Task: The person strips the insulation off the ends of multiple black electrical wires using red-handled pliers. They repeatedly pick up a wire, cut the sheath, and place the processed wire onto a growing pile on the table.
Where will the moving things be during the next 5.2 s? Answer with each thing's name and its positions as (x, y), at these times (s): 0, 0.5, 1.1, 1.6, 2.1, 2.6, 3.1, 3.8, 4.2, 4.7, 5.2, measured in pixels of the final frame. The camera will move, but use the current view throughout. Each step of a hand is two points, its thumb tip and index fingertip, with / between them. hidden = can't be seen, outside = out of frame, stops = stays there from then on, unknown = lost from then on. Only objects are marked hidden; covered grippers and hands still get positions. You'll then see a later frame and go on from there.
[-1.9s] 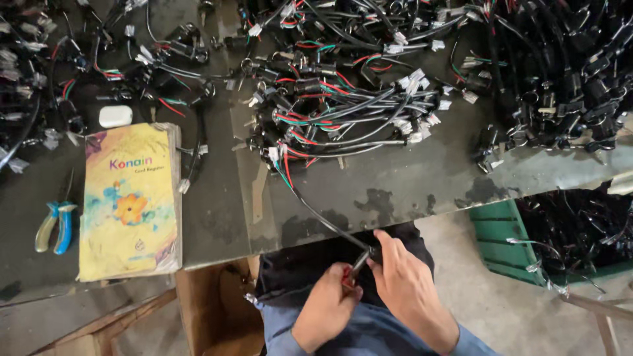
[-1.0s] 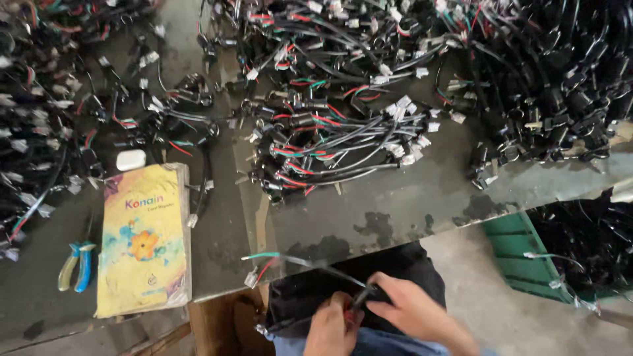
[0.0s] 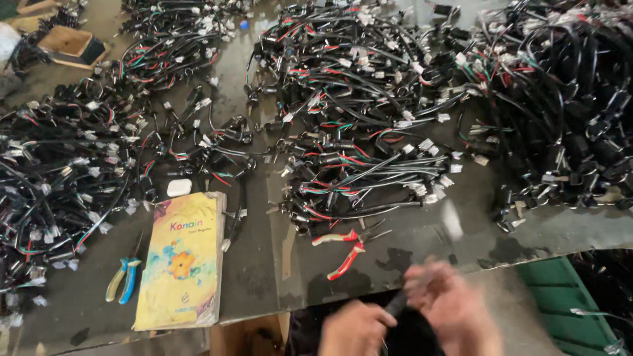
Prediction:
red-handled pliers: (349, 246) (349, 246) (349, 246) (349, 246) (349, 246) (349, 246) (349, 246) (365, 292) (393, 333) (379, 341) (379, 338)
black wire with key switch: (408, 292) (421, 315) (333, 281) (335, 280) (331, 286) (329, 314) (343, 307) (408, 254) (361, 288) (356, 280) (350, 279)
left hand: (382, 316)/(386, 316) (402, 334)/(399, 335) (338, 307)/(350, 300) (367, 321)/(360, 303) (361, 320)/(351, 297) (382, 349)/(375, 319) (380, 349)/(385, 338) (374, 303)/(364, 289) (401, 345)/(397, 326) (380, 347)/(370, 335) (385, 345)/(374, 329)
right hand: (439, 289)/(422, 279) (459, 270)/(436, 280) (384, 339)/(379, 326) (380, 334)/(379, 313) (376, 339)/(372, 321) (384, 345)/(387, 328) (395, 353)/(389, 340) (421, 320)/(420, 305) (412, 345)/(398, 317) (394, 329)/(390, 310) (396, 326)/(397, 301)

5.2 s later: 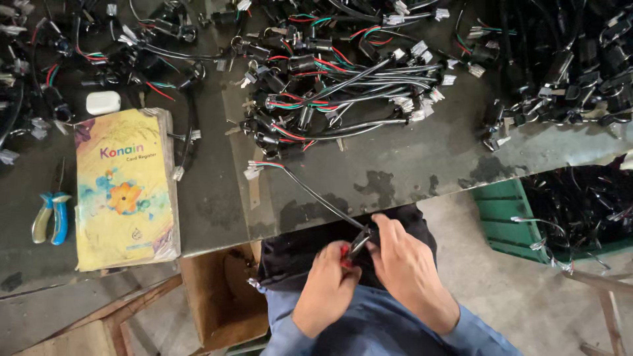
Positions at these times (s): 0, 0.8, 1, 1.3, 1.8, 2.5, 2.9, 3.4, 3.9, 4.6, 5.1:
red-handled pliers: (350, 254) (349, 265) (344, 264) (340, 172) (323, 165) stops
black wire with key switch: (321, 201) (310, 227) (343, 217) hidden hidden hidden hidden hidden hidden hidden hidden
black wire with key switch: hidden hidden hidden hidden (391, 221) (328, 218) (303, 210) (301, 203) (290, 209) (291, 218) (307, 228)
left hand: (357, 262)/(347, 248) (359, 276)/(347, 268) (356, 267)/(342, 256) (346, 151)/(346, 121) (357, 255)/(364, 247) (326, 246)/(342, 260) (319, 233)/(325, 226) (342, 244)/(333, 235) (344, 251)/(336, 238) (347, 250)/(351, 240) (374, 268)/(372, 251)
right hand: (370, 245)/(372, 221) (356, 264)/(362, 249) (427, 219)/(429, 203) (403, 234)/(422, 211) (421, 224)/(398, 210) (361, 281)/(354, 249) (351, 263)/(351, 251) (352, 258)/(348, 233) (352, 260)/(350, 233) (351, 254)/(357, 241) (376, 262)/(369, 262)

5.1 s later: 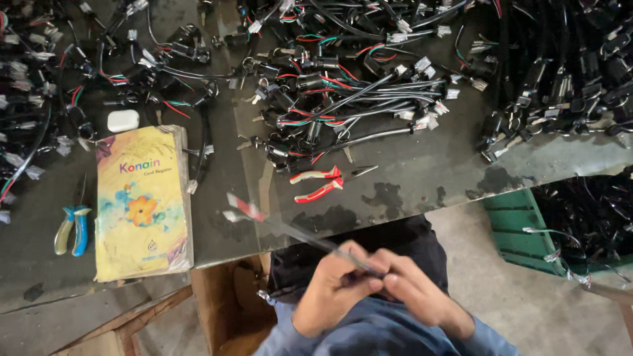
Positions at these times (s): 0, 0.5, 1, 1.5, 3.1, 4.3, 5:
red-handled pliers: (328, 180) (343, 248) (363, 270) (353, 272) (343, 260) (308, 213) (297, 217)
black wire with key switch: (316, 242) (373, 210) (331, 229) (325, 214) (471, 106) hidden hidden
left hand: (382, 282)/(380, 265) (350, 263)/(342, 251) (371, 274)/(362, 262) (355, 279)/(347, 271) (348, 269)/(336, 255) (284, 207)/(285, 203) (275, 209)/(279, 208)
right hand: (384, 276)/(377, 276) (392, 261)/(389, 241) (376, 274)/(364, 255) (369, 265)/(367, 247) (499, 198)/(522, 183) (422, 211)/(430, 196) (433, 209)/(428, 200)

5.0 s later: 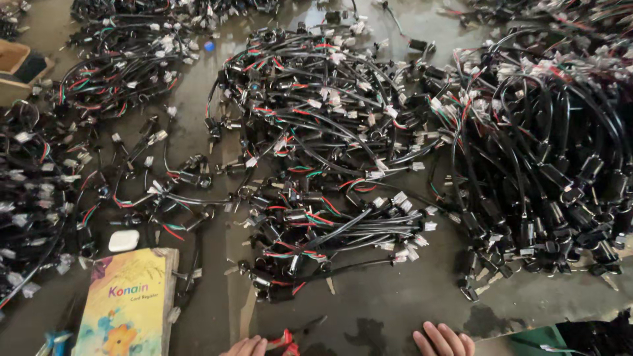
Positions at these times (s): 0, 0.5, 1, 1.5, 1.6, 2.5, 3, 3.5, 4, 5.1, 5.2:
red-handled pliers: (285, 342) (285, 341) (278, 349) (268, 336) (276, 329) outside stops
black wire with key switch: hidden hidden hidden hidden hidden outside outside (288, 354) (299, 352) (293, 345) (284, 350)
left hand: (262, 335)/(266, 335) (256, 339)/(259, 338) (273, 355)/(251, 345) outside/(275, 337) outside/(298, 340) outside outside outside outside outside outside
right hand: (423, 342)/(418, 331) (415, 336)/(413, 330) (403, 348)/(416, 323) outside/(418, 339) outside/(412, 355) outside outside outside outside outside outside

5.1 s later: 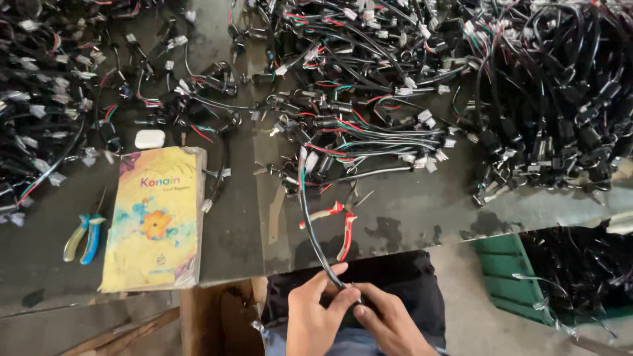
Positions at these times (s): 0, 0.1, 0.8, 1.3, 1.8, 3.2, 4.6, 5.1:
red-handled pliers: (341, 217) (341, 217) (341, 217) (347, 236) (370, 311) (356, 308) (346, 218) (346, 218)
black wire with key switch: (315, 245) (308, 248) (305, 274) (362, 238) (339, 264) (328, 255) hidden hidden
black wire with key switch: (366, 174) (366, 174) (366, 174) (366, 174) (366, 174) (366, 174) (377, 165) (393, 289)
left hand: (353, 295)/(343, 273) (351, 292)/(340, 270) (358, 313)/(364, 302) (354, 247)/(339, 225) (376, 321)/(369, 307) (361, 319)/(353, 306) (352, 174)/(349, 172) (368, 313)/(370, 311)
right hand: (358, 312)/(349, 292) (357, 307)/(352, 284) (368, 316)/(363, 316) (382, 293)/(384, 274) (388, 321)/(375, 296) (373, 302)/(378, 285) (410, 297)/(417, 289) (390, 291)/(379, 290)

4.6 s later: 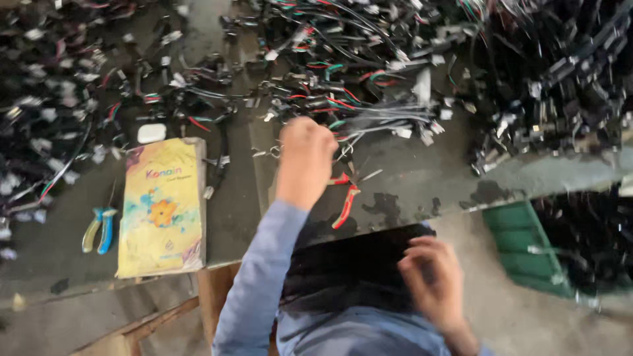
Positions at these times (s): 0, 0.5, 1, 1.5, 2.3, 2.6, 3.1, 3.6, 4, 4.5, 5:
red-handled pliers: (346, 190) (346, 190) (346, 190) (346, 190) (346, 190) (346, 190) (346, 190) (346, 190) (346, 209) (344, 232) (357, 284)
black wire with key switch: (361, 129) (388, 252) (378, 271) (275, 260) (294, 285) (295, 252) (293, 265) (330, 229) (346, 198) (354, 198) (321, 237)
left hand: (334, 139)/(330, 137) (361, 276)/(363, 274) (374, 281)/(373, 281) (283, 265)/(304, 272) (345, 278)/(329, 257) (352, 278)/(338, 256) (356, 292)/(358, 274) (373, 277)/(355, 243) (338, 227)/(326, 206) (343, 245)/(332, 220) (366, 289)/(359, 274)
right hand: (401, 257)/(408, 248) (377, 251)/(367, 252) (409, 225)/(398, 233) (343, 295)/(347, 283) (352, 293)/(351, 268) (354, 287)/(351, 259) (359, 288)/(365, 277) (385, 285)/(371, 259) (383, 259)/(383, 241) (379, 254)/(379, 237) (380, 282)/(369, 256)

